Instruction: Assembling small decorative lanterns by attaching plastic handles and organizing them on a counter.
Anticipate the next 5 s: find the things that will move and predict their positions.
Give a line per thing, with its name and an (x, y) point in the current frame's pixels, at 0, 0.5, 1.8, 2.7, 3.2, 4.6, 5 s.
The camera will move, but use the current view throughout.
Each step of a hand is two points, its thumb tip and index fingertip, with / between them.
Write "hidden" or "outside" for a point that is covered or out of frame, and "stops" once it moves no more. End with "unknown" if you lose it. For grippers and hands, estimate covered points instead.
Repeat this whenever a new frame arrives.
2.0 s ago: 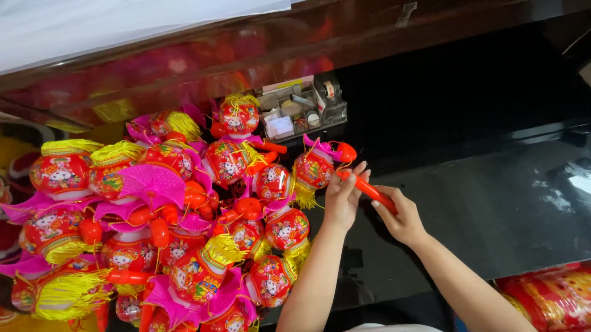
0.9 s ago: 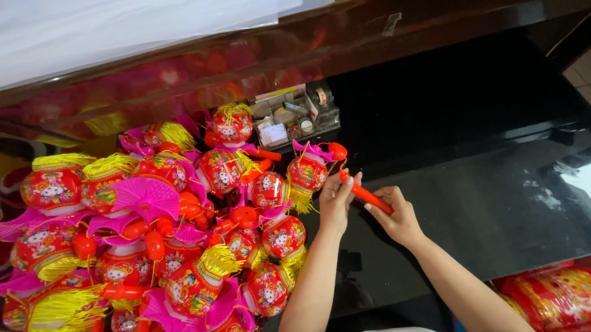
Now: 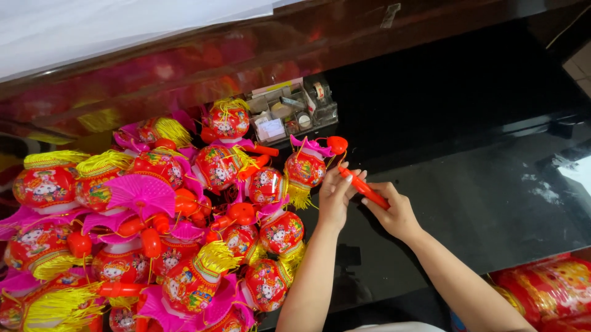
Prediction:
red plastic lantern handle: (365, 189) (364, 188) (362, 193) (368, 193) (369, 198) stops
left hand: (351, 176)/(346, 164) (357, 178)/(350, 165) (362, 186)/(356, 174) (365, 188)/(358, 169) (364, 188)/(359, 168) (368, 192)/(366, 174) (366, 187)/(366, 177)
right hand: (365, 202)/(369, 188) (371, 198)/(369, 189) (370, 199)/(367, 198) (367, 206)/(367, 190) (374, 189)/(371, 212) (372, 197)/(367, 218) (370, 195)/(363, 212)

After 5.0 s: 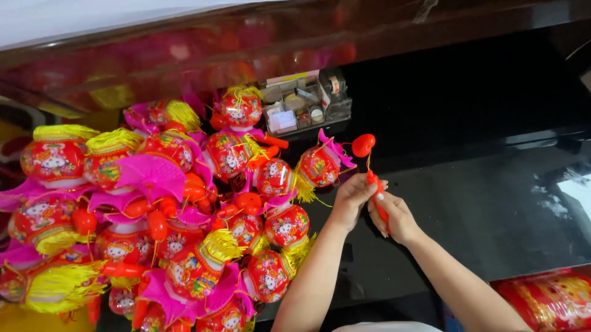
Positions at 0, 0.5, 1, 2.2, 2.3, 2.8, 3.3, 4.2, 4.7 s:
red lantern with pink top and yellow tassel: (319, 166) (319, 166) (319, 166) (353, 226) (353, 227) (356, 229) (356, 245) (343, 212) (315, 190)
red plastic lantern handle: (379, 199) (378, 197) (392, 189) (386, 212) (385, 213) (392, 208) (396, 244) (376, 209) (387, 198)
left hand: (377, 185)/(377, 174) (378, 189)/(379, 178) (358, 178)/(358, 161) (349, 228)/(342, 204) (351, 228)/(343, 203) (372, 261)/(338, 215) (368, 274)/(360, 262) (350, 220)/(328, 213) (418, 261)/(381, 246)
right hand: (379, 193)/(370, 209) (383, 191)/(375, 215) (396, 186)/(382, 188) (388, 204)/(379, 209) (388, 205)/(378, 210) (387, 224)/(386, 219) (399, 253)/(392, 254) (380, 201)/(364, 196) (392, 193)/(372, 194)

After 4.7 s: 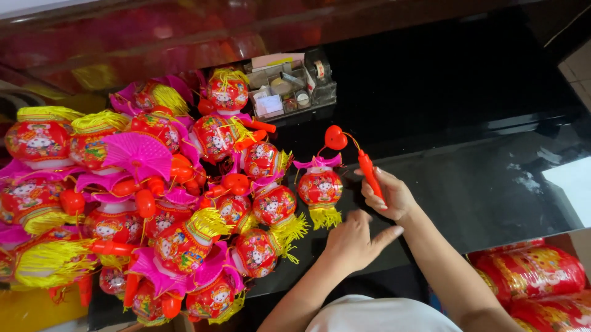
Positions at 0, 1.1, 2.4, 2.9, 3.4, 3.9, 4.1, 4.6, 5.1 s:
left hand: (398, 228)/(366, 220) (359, 164)/(362, 156) (349, 158)/(355, 152) stops
right hand: (375, 170)/(356, 172) (393, 164)/(392, 164) (387, 170)/(388, 173) (388, 172)/(389, 177) (386, 174)/(386, 183) (385, 175)/(387, 189) (383, 172)/(387, 185) (380, 174)/(386, 178) (383, 175)/(384, 183)

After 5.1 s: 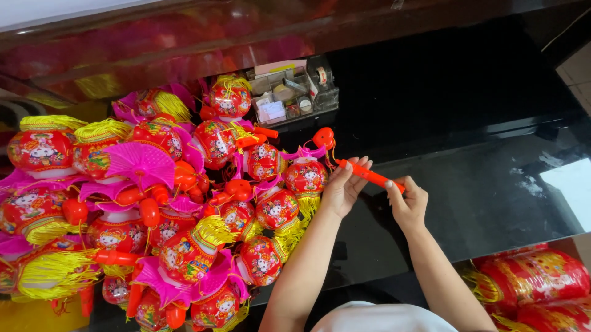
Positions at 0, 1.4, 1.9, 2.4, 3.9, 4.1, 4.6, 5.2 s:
red plastic lantern handle: (372, 176) (365, 161) (368, 181) (368, 184) (352, 185) (354, 184) (358, 179) (363, 182)
blue and white battery: hidden (347, 196) (350, 182) (353, 166) (334, 139) stops
blue and white battery: hidden (350, 183) (358, 181) (356, 168) (348, 147) stops
left hand: (350, 163)/(357, 158) (347, 160)/(364, 162) (342, 161)/(354, 163) (337, 163)/(347, 160) (333, 160)/(344, 157) (336, 161)/(345, 157) (337, 161)/(346, 156) (348, 164)/(350, 158)
right hand: (387, 182)/(388, 190) (370, 140)/(368, 137) (353, 191)/(361, 168) (357, 176)/(354, 161) (357, 204)/(358, 195) (358, 202)/(362, 195) (371, 192)/(374, 191) (368, 194)/(374, 198)

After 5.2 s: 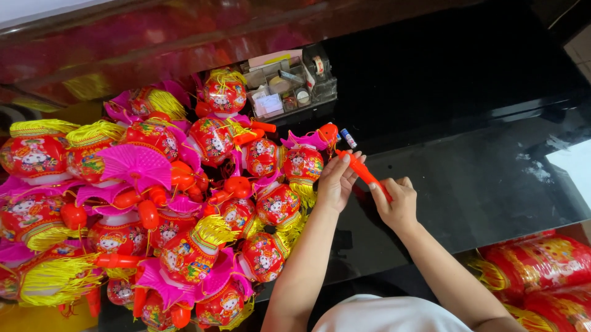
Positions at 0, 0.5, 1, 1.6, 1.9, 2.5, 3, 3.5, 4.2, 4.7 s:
right hand: (371, 186)/(377, 189) (382, 179)/(383, 190) (386, 178)/(386, 189) (365, 187)/(377, 172) (371, 183)/(378, 177) (366, 185)/(379, 172) (365, 184)/(377, 178) (363, 187)/(379, 179) (367, 184)/(381, 180) (378, 179)/(374, 189)

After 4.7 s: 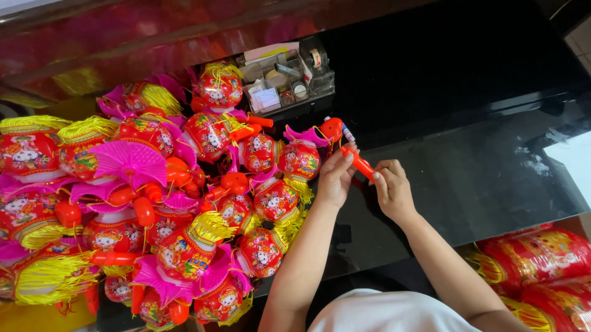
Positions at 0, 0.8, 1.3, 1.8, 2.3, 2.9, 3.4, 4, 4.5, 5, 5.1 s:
red lantern with pink top and yellow tassel: (299, 160) (317, 169) (314, 175) (261, 313) outside outside outside stops
red plastic lantern handle: (362, 165) (367, 174) (380, 169) (280, 237) outside (213, 322) (187, 323) hidden hidden hidden hidden
red lantern with pink top and yellow tassel: (274, 199) (274, 199) (274, 199) (274, 199) (274, 199) (274, 199) (274, 199) (284, 201) (299, 190) (301, 184) (304, 187)
left hand: (352, 155)/(352, 147) (338, 188)/(306, 144) (338, 179)/(296, 165) (255, 327)/(239, 298) outside outside outside (307, 246)/(272, 229) (290, 238)/(252, 225) (249, 233)/(213, 225) (249, 230)/(215, 219)
right hand: (375, 173)/(371, 183) (374, 185)/(379, 184) (395, 180)/(377, 180) (302, 243)/(298, 246) outside/(186, 330) outside outside/(234, 325) (274, 227)/(292, 172) (283, 222)/(301, 171) (291, 220)/(303, 165) (297, 221)/(306, 168)

